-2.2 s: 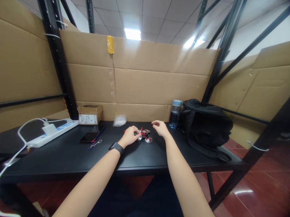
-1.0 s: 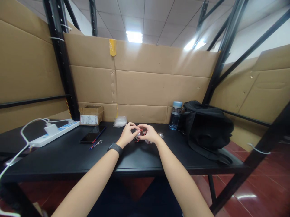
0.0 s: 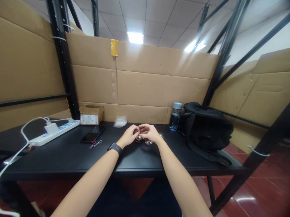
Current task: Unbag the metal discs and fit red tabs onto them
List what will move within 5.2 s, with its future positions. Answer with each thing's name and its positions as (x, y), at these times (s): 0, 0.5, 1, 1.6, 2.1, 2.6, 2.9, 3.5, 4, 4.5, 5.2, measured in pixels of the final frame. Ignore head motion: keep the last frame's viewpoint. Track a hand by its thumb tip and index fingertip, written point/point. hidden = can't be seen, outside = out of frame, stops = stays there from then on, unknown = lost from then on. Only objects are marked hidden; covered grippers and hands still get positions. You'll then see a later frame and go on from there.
shiny metal disc: (142, 130) (147, 128) (159, 134) (160, 135) hidden hidden hidden hidden hidden hidden hidden
red tab: (139, 130) (133, 128) (128, 132) (128, 132) hidden hidden hidden hidden hidden hidden hidden
shiny metal disc: hidden hidden hidden hidden hidden (146, 135) (144, 131) (140, 130) (141, 131) (142, 131) (144, 130)
left hand: (139, 132)/(139, 132) (131, 129)/(131, 129) (127, 132)/(127, 133) (126, 131)/(125, 133) (127, 131)/(129, 132) (128, 130)/(128, 129) (131, 130)/(132, 131) (140, 132)/(140, 130) (139, 131)/(139, 131) (139, 131)/(140, 131) (136, 129)/(136, 129)
right hand: (140, 136)/(139, 128) (146, 133)/(145, 126) (158, 135)/(158, 131) (160, 137)/(159, 133) (149, 133)/(146, 130) (147, 133)/(145, 132) (147, 129)/(146, 127) (141, 129)/(142, 127) (139, 136)/(139, 126) (139, 136)/(138, 127) (139, 136)/(140, 129)

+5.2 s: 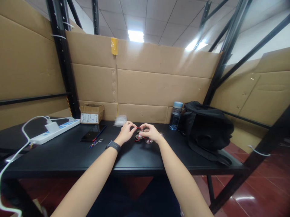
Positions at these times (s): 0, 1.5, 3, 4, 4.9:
shiny metal disc: (144, 129) (158, 135) hidden hidden hidden
red tab: (138, 128) (129, 131) hidden hidden hidden
shiny metal disc: hidden hidden (145, 129) (140, 135) (157, 128)
red tab: hidden hidden hidden (139, 134) (128, 130)
left hand: (136, 128)/(136, 128) (127, 131)/(127, 131) (132, 129)/(134, 128) (141, 136)/(140, 136) (127, 130)/(127, 130)
right hand: (139, 135)/(140, 128) (156, 134)/(158, 132) (147, 128)/(147, 128) (142, 134)/(141, 133) (158, 123)/(157, 122)

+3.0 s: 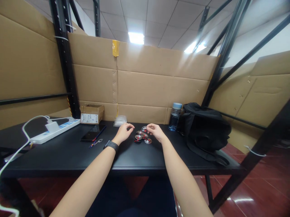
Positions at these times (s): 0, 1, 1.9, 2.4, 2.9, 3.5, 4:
shiny metal disc: (145, 129) (140, 136) (156, 128) (158, 135) hidden hidden hidden
red tab: hidden (138, 134) (128, 130) (129, 132) (129, 132) hidden hidden
left hand: (132, 129)/(134, 129) (140, 136)/(140, 136) (127, 130)/(127, 130) (128, 133)/(129, 133) (129, 131)/(129, 133) (145, 138)/(148, 138) (145, 137)/(147, 138)
right hand: (146, 129)/(147, 128) (141, 135)/(141, 134) (158, 123)/(157, 123) (159, 131)/(158, 131) (155, 131)/(153, 131) (151, 132)/(152, 129) (151, 132)/(153, 129)

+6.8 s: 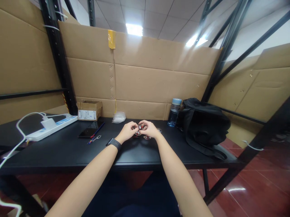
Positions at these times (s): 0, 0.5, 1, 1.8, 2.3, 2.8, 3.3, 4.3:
shiny metal disc: (140, 128) (140, 127) (140, 127) (146, 123) (154, 127) (157, 129) hidden hidden
red tab: (138, 128) (138, 128) (138, 127) (136, 125) (128, 128) (127, 128) hidden hidden
left hand: (138, 128)/(138, 130) (138, 130)/(138, 131) (138, 129)/(138, 130) (134, 126)/(134, 127) (125, 128)/(125, 129) (124, 129)/(124, 130) (133, 130)/(135, 129) (135, 133)/(135, 135)
right hand: (140, 133)/(139, 125) (140, 133)/(139, 126) (140, 133)/(139, 126) (145, 127)/(146, 122) (154, 130)/(154, 125) (156, 132)/(156, 128) (157, 131)/(158, 130) (156, 128)/(157, 126)

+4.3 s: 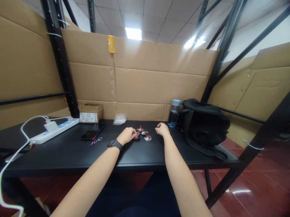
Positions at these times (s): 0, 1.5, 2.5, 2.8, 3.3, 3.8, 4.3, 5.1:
shiny metal disc: (137, 134) (140, 129) (146, 125) (155, 125) (158, 131) hidden hidden hidden
red tab: hidden (138, 130) (138, 129) (129, 127) (129, 130) hidden hidden hidden
left hand: (136, 134)/(136, 136) (137, 132)/(138, 131) (136, 131)/(138, 129) (128, 129)/(129, 128) (127, 131)/(128, 131) (138, 137)/(139, 137) (136, 137)/(138, 138) (137, 138)/(138, 139)
right hand: (157, 129)/(157, 128) (139, 135)/(137, 127) (143, 129)/(144, 122) (153, 127)/(155, 123) (157, 132)/(158, 128) (157, 133)/(157, 129) (156, 125)/(155, 124) (155, 126)/(154, 125)

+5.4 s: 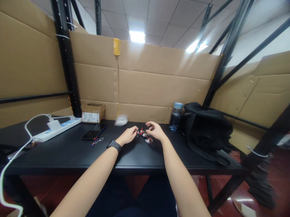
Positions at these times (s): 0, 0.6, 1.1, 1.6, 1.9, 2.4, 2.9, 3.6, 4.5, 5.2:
shiny metal disc: (138, 133) (142, 130) (151, 125) (159, 133) (159, 133) hidden hidden hidden hidden hidden
red tab: (137, 131) (139, 131) (135, 128) (129, 132) (129, 132) hidden hidden hidden hidden hidden
shiny metal disc: (149, 140) (149, 140) (149, 140) (149, 140) (149, 140) (149, 140) (148, 140) (149, 140) (141, 133) (141, 135)
left hand: (137, 132)/(138, 134) (139, 130)/(138, 133) (134, 128)/(133, 131) (128, 131)/(128, 132) (128, 129)/(127, 132) (132, 129)/(132, 131) (135, 131)/(135, 133) (136, 132)/(136, 134) (137, 134)/(137, 136) (137, 134)/(137, 136)
right hand: (147, 131)/(146, 125) (138, 136)/(140, 129) (146, 129)/(149, 125) (157, 135)/(157, 130) (158, 136)/(158, 130) (156, 133)/(157, 128) (142, 139)/(140, 133) (146, 130)/(145, 131) (140, 134)/(138, 129) (142, 139)/(139, 133)

